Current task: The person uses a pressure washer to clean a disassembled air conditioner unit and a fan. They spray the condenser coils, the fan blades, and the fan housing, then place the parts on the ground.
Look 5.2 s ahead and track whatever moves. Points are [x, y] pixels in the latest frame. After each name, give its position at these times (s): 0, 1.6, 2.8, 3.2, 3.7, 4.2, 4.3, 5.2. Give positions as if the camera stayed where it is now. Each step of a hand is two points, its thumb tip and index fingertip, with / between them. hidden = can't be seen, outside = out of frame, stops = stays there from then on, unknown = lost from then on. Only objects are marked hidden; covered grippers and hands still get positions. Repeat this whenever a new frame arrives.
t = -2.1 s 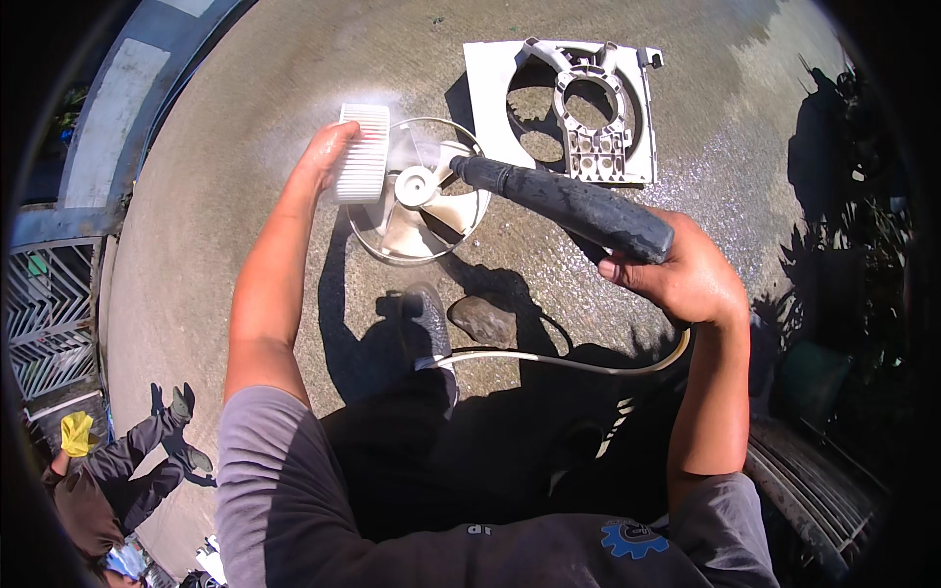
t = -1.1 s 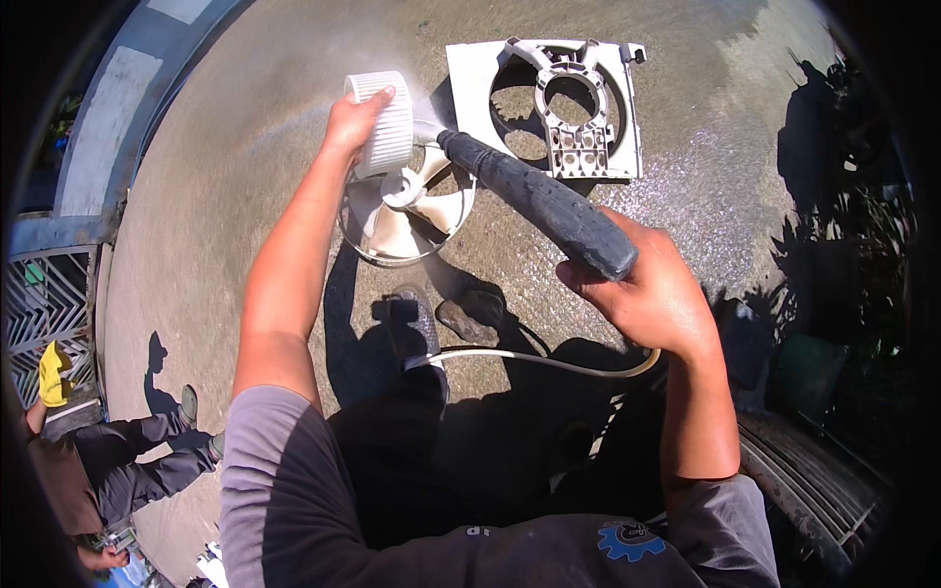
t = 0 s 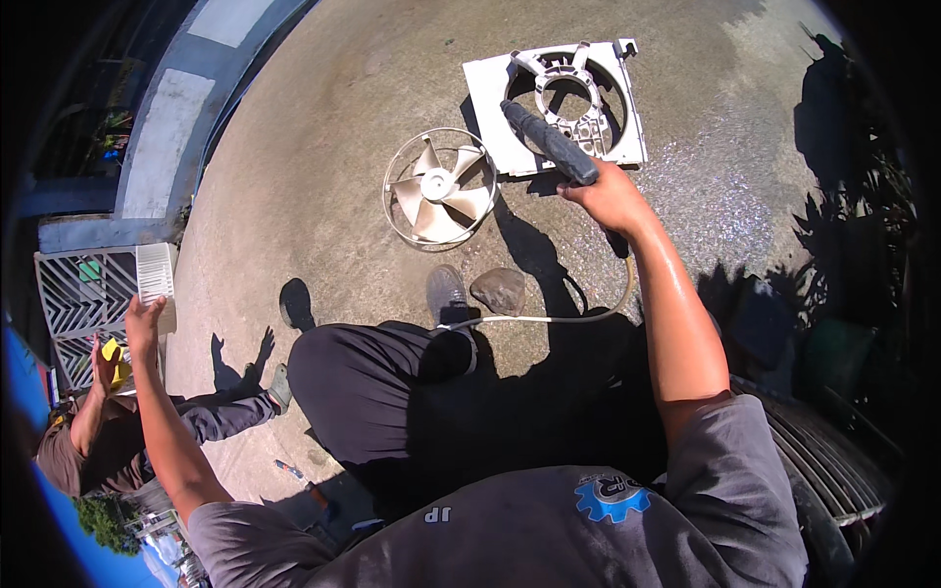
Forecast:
white fan blade with outer ring: [438, 185] [391, 135] [412, 117] [435, 152] [434, 152] [417, 138] [415, 139] [414, 149]
black pressure washer gun: [553, 143] [534, 179] [420, 174] [427, 197] [438, 215] [456, 227] [448, 237] [476, 201]
left hand: [159, 297]/[154, 290] [351, 133]/[349, 130] [363, 124]/[369, 127] [385, 134]/[392, 137] [383, 130]/[390, 141] [370, 125]/[374, 139] [372, 126]/[375, 141] [396, 122]/[380, 127]
right hand: [560, 194]/[566, 172] [542, 225]/[567, 213] [423, 213]/[457, 199] [434, 229]/[462, 216] [458, 258]/[476, 238] [467, 263]/[492, 246] [467, 273]/[487, 254] [480, 238]/[506, 227]

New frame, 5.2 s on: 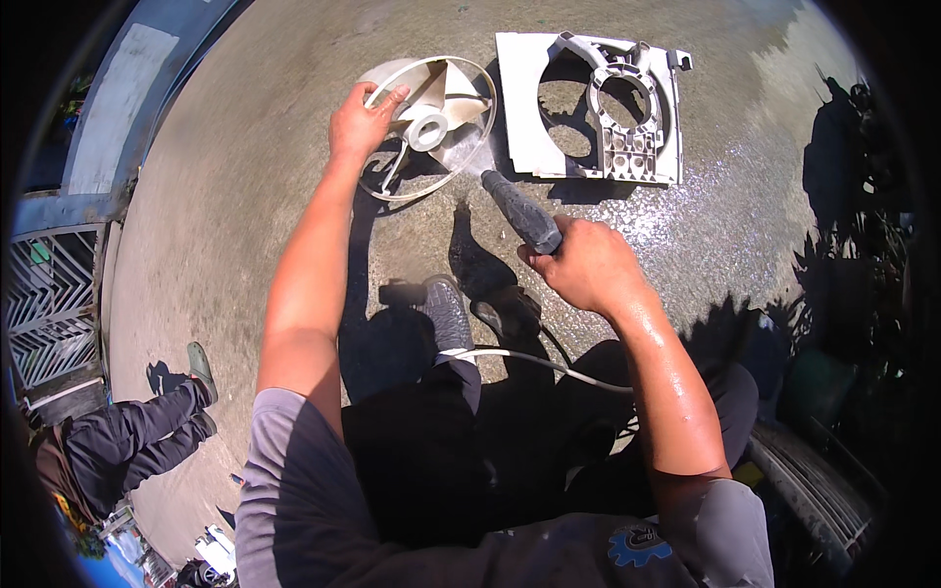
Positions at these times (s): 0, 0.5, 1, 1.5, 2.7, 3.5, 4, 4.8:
white fan blade with outer ring: [426, 128] [417, 133] [416, 162] [436, 197] [422, 173] [419, 148] [424, 140] [401, 149]
black pressure washer gun: [522, 213] [560, 189] [582, 216] [556, 219] [542, 220] [573, 212] [566, 203] [583, 220]
left hand: [405, 89]/[376, 94] [378, 93]/[375, 90] [396, 89]/[388, 87] [410, 116]/[412, 122] [358, 111]/[366, 117] [401, 79]/[393, 73] [426, 91]/[420, 79] [359, 121]/[360, 109]
right hand: [528, 266]/[554, 251] [554, 231]/[577, 236] [597, 283]/[620, 268] [573, 277]/[597, 257] [568, 286]/[591, 260] [584, 256]/[604, 247] [577, 248]/[598, 237] [598, 265]/[621, 257]

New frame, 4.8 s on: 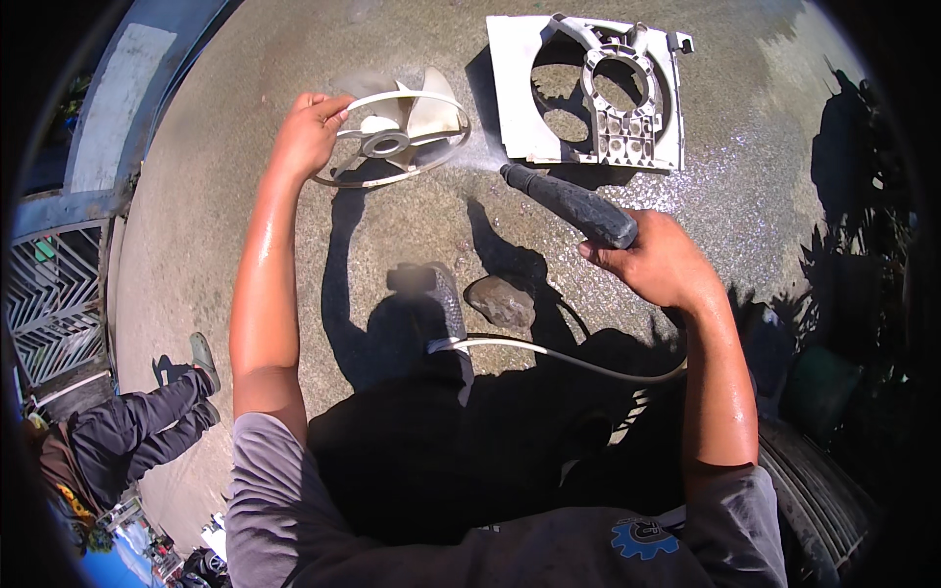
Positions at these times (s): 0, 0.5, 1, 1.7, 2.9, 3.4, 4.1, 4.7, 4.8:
white fan blade with outer ring: [388, 137] [398, 148] [382, 141] [414, 106] [417, 95] [409, 99] [410, 105] stops
black pressure washer gun: [572, 206] [602, 217] [542, 240] [587, 174] [589, 120] [545, 101] [589, 120] [517, 156] [533, 142]
left hand: [345, 111]/[347, 98] [381, 108]/[368, 99] [339, 117]/[323, 96] [373, 100]/[371, 74] [381, 76]/[382, 66] [367, 85]/[368, 71] [356, 95]/[361, 70] [362, 60]/[357, 57] [361, 57]/[355, 56]
right hand: [587, 254]/[613, 245] [625, 272]/[645, 257] [576, 308]/[597, 277] [592, 205]/[616, 236] [587, 128]/[590, 160] [542, 95]/[546, 127] [600, 181]/[617, 178] [536, 205]/[564, 193] [548, 200]/[575, 194]

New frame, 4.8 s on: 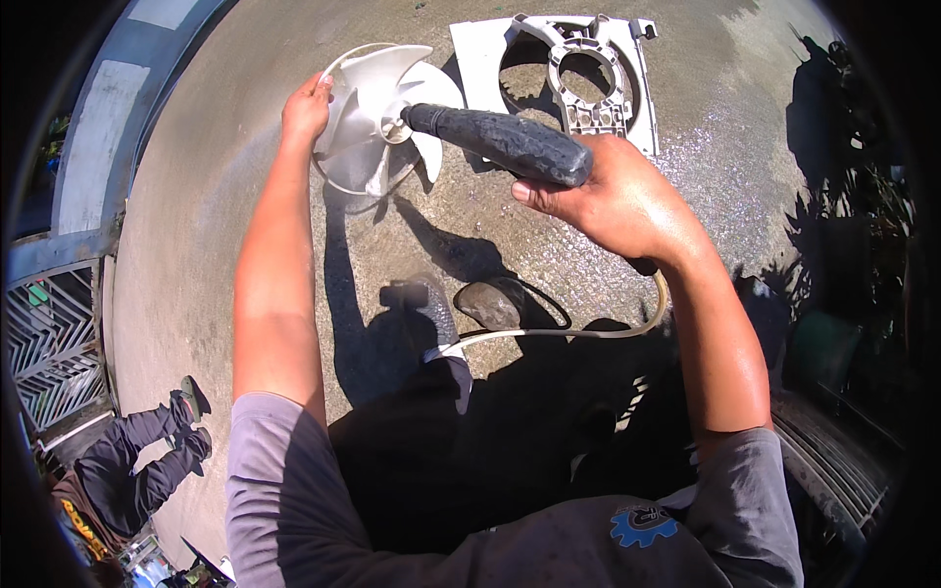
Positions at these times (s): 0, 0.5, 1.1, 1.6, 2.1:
white fan blade with outer ring: [384, 122] [393, 122] [390, 125] [396, 124] [400, 138]
black pressure washer gun: [500, 141] [471, 203] [474, 222] [543, 141] [627, 164]
left hand: [330, 77]/[325, 77] [335, 79]/[324, 80] [331, 74]/[332, 78] [345, 70]/[344, 73] [359, 86]/[360, 88]
right hand: [519, 195]/[547, 187] [490, 266]/[523, 245] [494, 252]/[518, 234] [549, 212]/[578, 201] [675, 248]/[694, 226]

